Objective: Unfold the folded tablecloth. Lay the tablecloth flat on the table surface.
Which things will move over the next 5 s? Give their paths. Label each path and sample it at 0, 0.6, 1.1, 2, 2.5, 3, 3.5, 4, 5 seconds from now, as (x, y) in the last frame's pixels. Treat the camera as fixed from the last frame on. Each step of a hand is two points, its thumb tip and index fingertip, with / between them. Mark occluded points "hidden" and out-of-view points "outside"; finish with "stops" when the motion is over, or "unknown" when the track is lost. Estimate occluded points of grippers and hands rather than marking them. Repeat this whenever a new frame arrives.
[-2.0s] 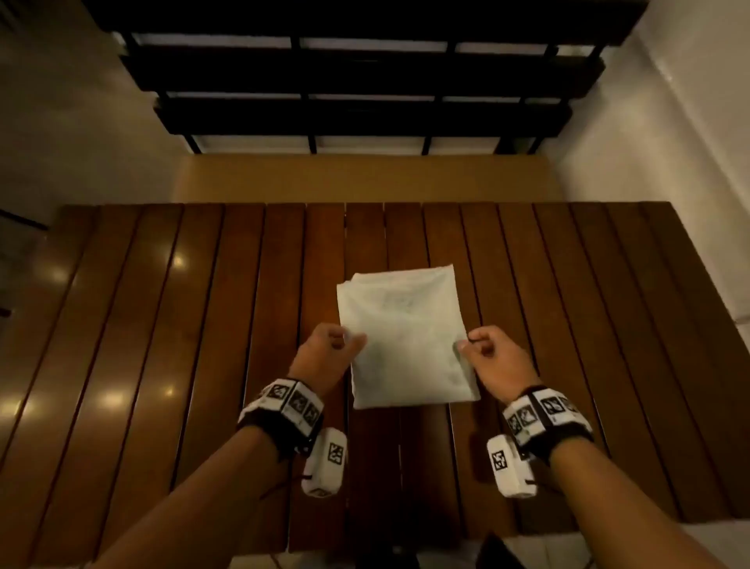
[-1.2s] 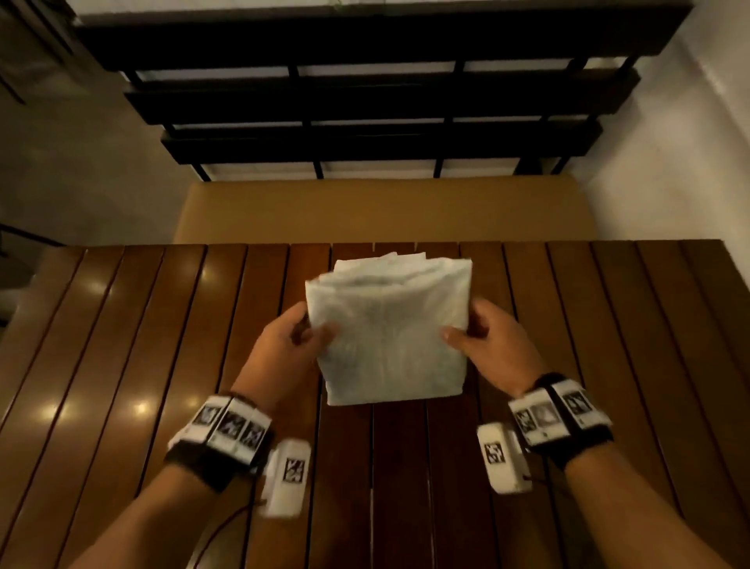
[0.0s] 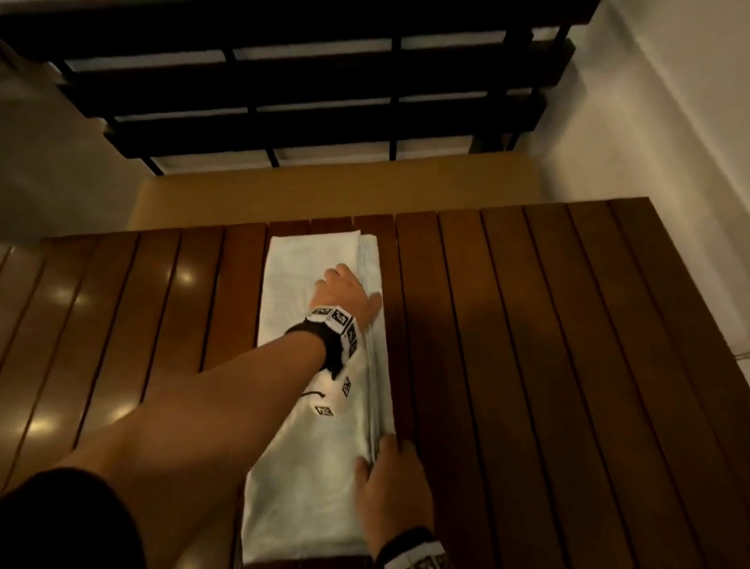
pale blue leaf-patterned tablecloth: (314, 393) (299, 394) (227, 402) (253, 396) (324, 379) (331, 398) (290, 405) (235, 416) (319, 351)
left hand: (377, 291)/(341, 278) (249, 280)/(245, 279) (159, 311)/(158, 299) (338, 320)/(330, 307) (466, 329)/(458, 309) (120, 488)/(170, 466) (112, 507)/(125, 494) (168, 435)/(194, 408) (250, 400)/(258, 367)
right hand: (357, 452)/(376, 439) (253, 473)/(268, 482) (85, 501)/(119, 500) (336, 447)/(334, 447) (518, 431)/(522, 414) (517, 450)/(539, 448) (421, 520)/(438, 511) (230, 521)/(288, 481) (436, 369)/(439, 350)

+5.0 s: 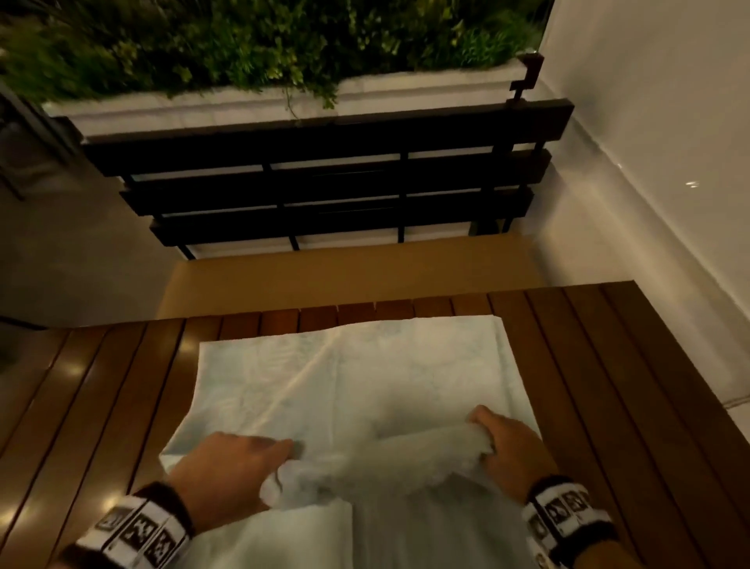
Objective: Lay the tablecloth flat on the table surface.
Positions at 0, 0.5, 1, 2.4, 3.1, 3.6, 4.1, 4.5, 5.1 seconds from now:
pale blue leaf-patterned tablecloth: (357, 434) (355, 369) (352, 351) (344, 391) (359, 532) (366, 508) (335, 531) (342, 521) (352, 511)
left hand: (302, 485)/(303, 451) (272, 310)/(270, 307) (287, 309)/(298, 302) (294, 363)/(289, 360) outside outside outside outside outside
right hand: (463, 450)/(465, 430) (445, 280)/(447, 282) (426, 293)/(430, 292) (399, 356)/(414, 352) outside outside outside outside (550, 552)/outside

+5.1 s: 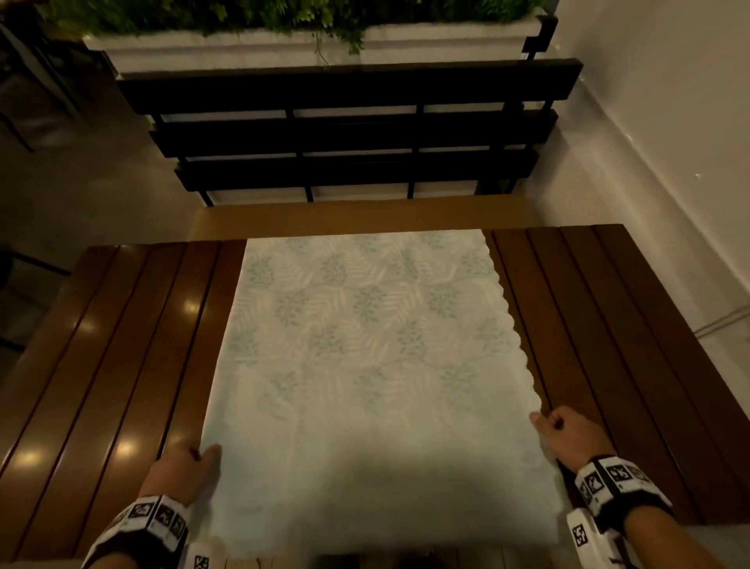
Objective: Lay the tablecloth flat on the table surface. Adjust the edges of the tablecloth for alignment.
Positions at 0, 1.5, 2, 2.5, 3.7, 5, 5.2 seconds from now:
pale blue leaf-patterned tablecloth: (375, 381) (391, 287) (400, 313) (409, 343) (265, 352) (249, 376) (259, 380)
left hand: (219, 447)/(209, 463) (480, 378)/(519, 367) unknown
right hand: (534, 414)/(548, 434) (527, 361)/(516, 372) unknown

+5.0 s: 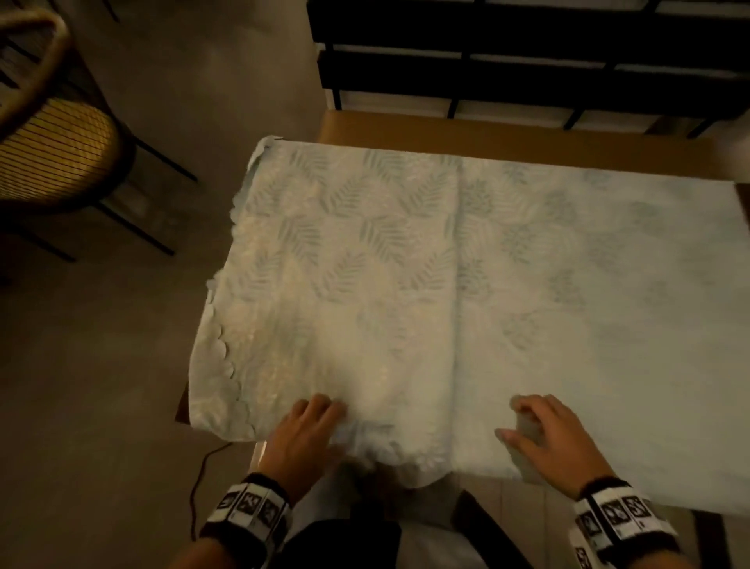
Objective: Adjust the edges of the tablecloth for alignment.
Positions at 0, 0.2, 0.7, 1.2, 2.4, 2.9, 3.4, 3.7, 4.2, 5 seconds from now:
pale blue leaf-patterned tablecloth: (492, 311) (504, 317) (497, 315) (446, 281) (446, 281) (474, 309) (481, 329) (446, 321) (341, 309) (292, 291)
left hand: (345, 456)/(343, 420) (337, 445)/(332, 443) (275, 428)/(277, 433) (288, 238)/(287, 235) (289, 304)/(293, 295) (245, 442)/(250, 430) (232, 442)/(224, 442) (210, 441)/(208, 445) (175, 418)/(179, 412) (152, 403)/(154, 408)
right hand: (503, 436)/(510, 414) (498, 445)/(506, 432) (509, 443)/(523, 444) (497, 298)/(500, 303) (482, 331)/(489, 334) (468, 476)/(473, 450) (466, 479)/(478, 481) (439, 467)/(467, 471) (196, 426)/(206, 402) (153, 420)/(161, 415)

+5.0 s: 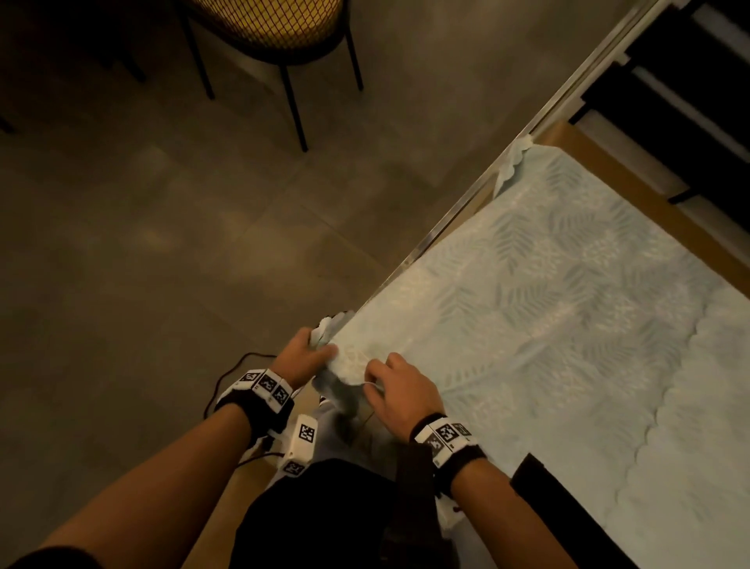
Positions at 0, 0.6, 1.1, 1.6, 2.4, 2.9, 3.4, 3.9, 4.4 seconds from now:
pale blue leaf-patterned tablecloth: (568, 352) (568, 352) (568, 361) (641, 391) (609, 289) (612, 280) (634, 282) (635, 384) (707, 475)
left hand: (341, 347)/(328, 346) (279, 326)/(283, 331) (234, 305)/(228, 316) (286, 364)/(283, 376) (529, 170)/(518, 147) (488, 128)/(474, 147) (401, 195)/(400, 205) (351, 287)/(349, 299) (418, 337)/(404, 344)
right hand: (364, 382)/(369, 380) (363, 377)/(369, 377) (366, 377)/(370, 376) (407, 365)/(408, 365) (547, 153)/(569, 152) (546, 155)/(560, 152) (550, 154)/(569, 144) (571, 392)/(580, 382) (605, 535)/(621, 545)

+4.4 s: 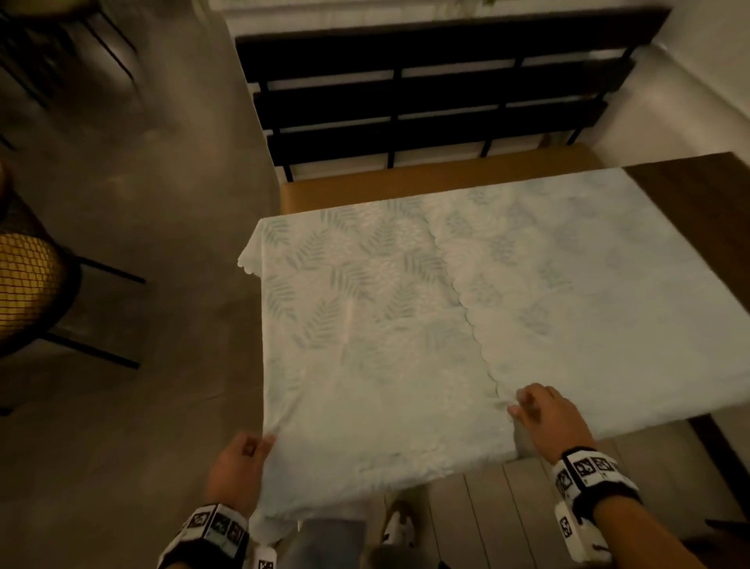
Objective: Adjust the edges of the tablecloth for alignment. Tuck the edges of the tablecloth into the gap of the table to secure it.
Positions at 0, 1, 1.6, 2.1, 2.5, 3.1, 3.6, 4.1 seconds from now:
pale blue leaf-patterned tablecloth: (498, 317) (482, 311) (480, 309) (487, 328) (521, 327) (551, 311) (577, 309) (541, 300)
left hand: (273, 436)/(267, 452) (464, 307)/(447, 325) (457, 222)/(443, 215) (590, 168)/(568, 164) (687, 140)/(667, 156) outside outside outside/(744, 353)
right hand: (511, 411)/(521, 408) (499, 385)/(497, 370) (558, 308)/(545, 328) (641, 303)/(635, 310) outside/(746, 291) outside outside outside

